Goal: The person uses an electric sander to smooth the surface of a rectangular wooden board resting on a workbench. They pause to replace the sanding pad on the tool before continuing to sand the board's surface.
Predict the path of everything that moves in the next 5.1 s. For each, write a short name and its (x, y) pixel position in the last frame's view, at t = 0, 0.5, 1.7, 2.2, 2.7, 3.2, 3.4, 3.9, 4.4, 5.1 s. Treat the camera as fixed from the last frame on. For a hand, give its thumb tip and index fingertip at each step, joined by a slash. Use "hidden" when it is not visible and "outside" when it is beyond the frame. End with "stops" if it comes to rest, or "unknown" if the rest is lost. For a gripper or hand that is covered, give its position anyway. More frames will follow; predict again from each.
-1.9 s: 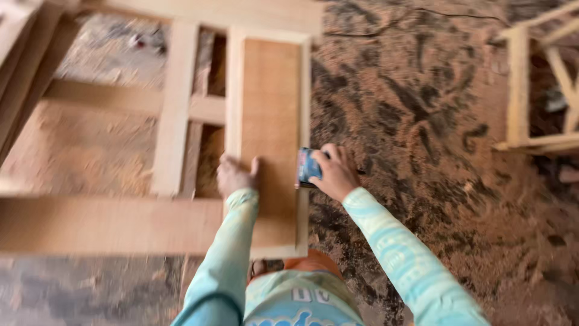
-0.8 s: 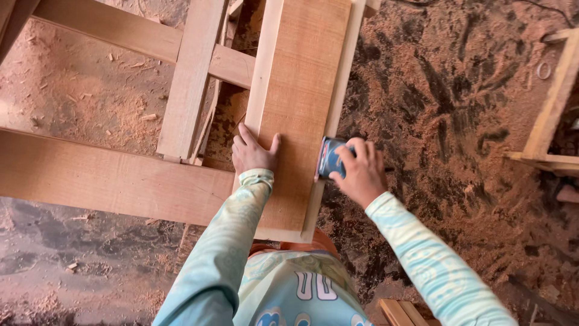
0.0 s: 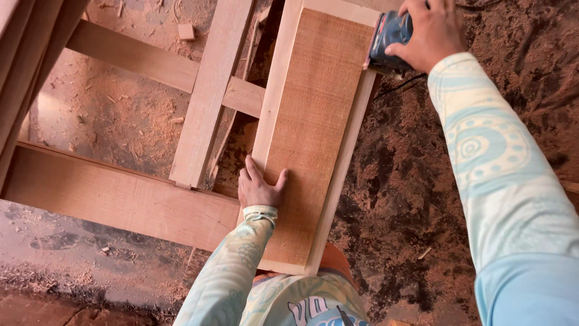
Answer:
blue electric palm sander: (392, 42) (349, 155) (351, 154) (390, 54) (362, 152) (337, 241) (324, 269) (329, 230) (372, 132) (392, 64)
rectangular wooden board with bevelled edges: (314, 133) (302, 135) (307, 133) (319, 132) (312, 116) (300, 158) (304, 166) (303, 165) (312, 159) (320, 149)
left hand: (286, 170)/(245, 155) (281, 171)/(240, 160) (285, 171)/(245, 158) (298, 169)/(257, 156) (293, 162)/(252, 152) (285, 179)/(247, 163) (288, 181)/(248, 161) (283, 189)/(243, 167) (286, 188)/(246, 162) (292, 184)/(252, 164)
right hand: (388, 52)/(405, 19) (350, 172)/(359, 151) (351, 174)/(359, 148) (389, 67)/(401, 32) unknown

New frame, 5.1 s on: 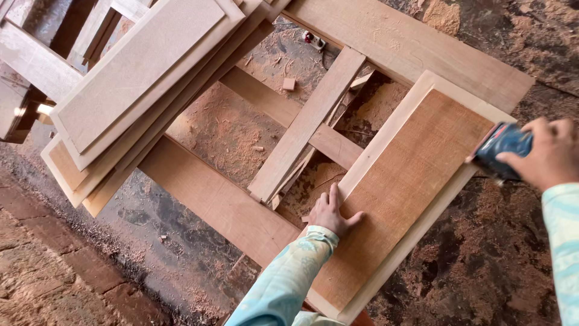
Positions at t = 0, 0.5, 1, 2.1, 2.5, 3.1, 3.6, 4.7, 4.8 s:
blue electric palm sander: (503, 150) (387, 288) hidden (523, 156) (475, 202) (353, 319) (390, 278) hidden hidden
rectangular wooden board with bevelled edges: (404, 197) (385, 226) (403, 201) (398, 201) (398, 201) (386, 205) (388, 204) (413, 191) (414, 191)
left hand: (364, 217)/(333, 184) (356, 234)/(328, 197) (372, 228)/(339, 193) (362, 219)/(336, 181) (362, 221)/(335, 184) (359, 217)/(330, 182) (357, 218)/(330, 182) (373, 215)/(345, 178) (374, 213)/(345, 176)
right hand: (501, 161)/(528, 139) (383, 304)/(400, 290) (351, 262)/(365, 244) (514, 163)/(546, 142) (472, 210)/(495, 201) (347, 321)/(360, 323) (389, 280)/(399, 284) unknown

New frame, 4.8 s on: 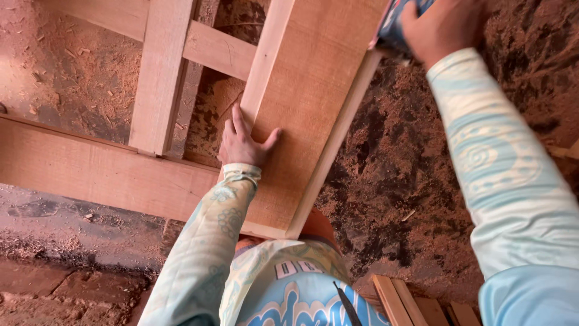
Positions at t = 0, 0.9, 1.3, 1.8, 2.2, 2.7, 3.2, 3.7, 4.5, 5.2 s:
blue electric palm sander: hidden (289, 250) (285, 254) (289, 251) (290, 253) (296, 237) (299, 232) (312, 204) (329, 165) (325, 167)
rectangular wooden board with bevelled edges: (310, 91) (289, 133) stops
left hand: (279, 131)/(232, 103) (270, 137)/(223, 112) (271, 132)/(223, 108) (271, 135)/(224, 111) stops

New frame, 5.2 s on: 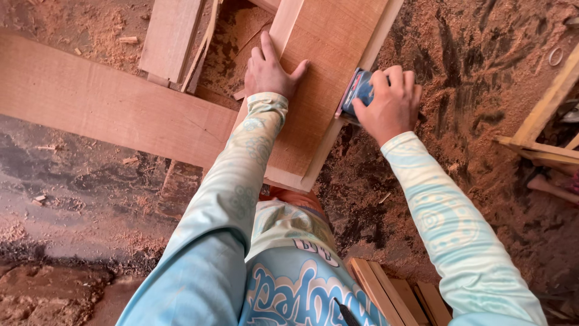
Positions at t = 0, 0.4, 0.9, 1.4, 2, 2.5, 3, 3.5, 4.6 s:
blue electric palm sander: (360, 93) (351, 104) (350, 101) (372, 67) (342, 126) (365, 199) (398, 223) (386, 218) (320, 204)
rectangular wooden board with bevelled edges: (324, 62) (324, 57) (325, 57) (324, 62) (323, 54) (330, 40) (326, 58) (320, 49) (320, 49)
left hand: (307, 64)/(259, 31) (307, 65)/(259, 32) (306, 62)/(258, 29) (307, 66)/(259, 33) (304, 65)/(256, 31) (296, 71)/(258, 34) (268, 178)/(252, 153) (305, 229)/(305, 196) (326, 247)/(336, 219)
right hand: (357, 100)/(373, 88) (352, 110)/(365, 100) (352, 107)/(364, 95) (376, 67)/(390, 53) (344, 145)/(357, 123) (374, 212)/(392, 197) (423, 242)/(419, 218) (407, 229)/(394, 204) (353, 215)/(354, 208)

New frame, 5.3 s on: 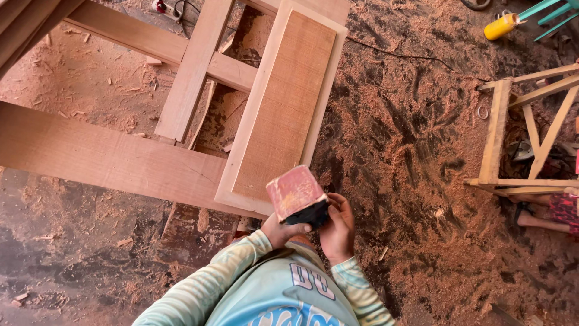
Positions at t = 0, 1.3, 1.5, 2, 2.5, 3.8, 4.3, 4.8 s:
blue electric palm sander: (299, 198) (290, 188) (291, 181) (294, 182) (293, 181) (302, 189) stops
left hand: (309, 230)/(311, 207) (285, 199)/(282, 192) (285, 196)/(280, 190) (280, 190)/(278, 185) (284, 202)/(274, 191) (288, 177)/(280, 174) (287, 198)/(281, 187) (288, 205)/(282, 193)
right hand: (331, 207)/(329, 195) (333, 185)/(332, 170) (340, 178)/(321, 171) (340, 173)/(315, 176) (336, 171)/(324, 169) (327, 174)/(319, 178) (328, 190)/(324, 187) (332, 196)/(327, 194)

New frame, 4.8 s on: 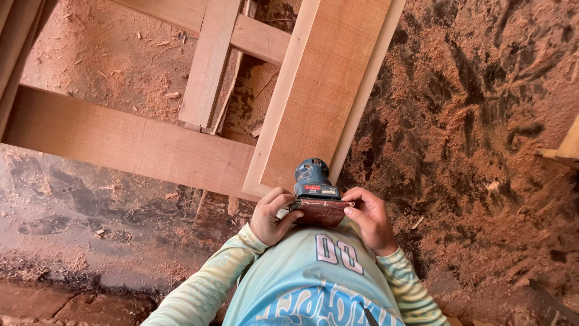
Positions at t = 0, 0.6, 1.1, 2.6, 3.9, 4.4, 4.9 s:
blue electric palm sander: (317, 193) (322, 196) (324, 179) (329, 181) (329, 192) (330, 192) (328, 187)
left hand: (300, 215)/(295, 201) (296, 208)/(297, 202) (297, 169)/(303, 155) (307, 163)/(317, 154) (314, 195)/(308, 179) (315, 200)/(309, 176) (313, 196)/(309, 174)
right hand: (348, 209)/(344, 205) (351, 197)/(347, 208) (348, 180)/(342, 173) (344, 175)/(343, 163) (354, 188)/(358, 186) (354, 186)/(360, 185) (319, 217)/(358, 160)

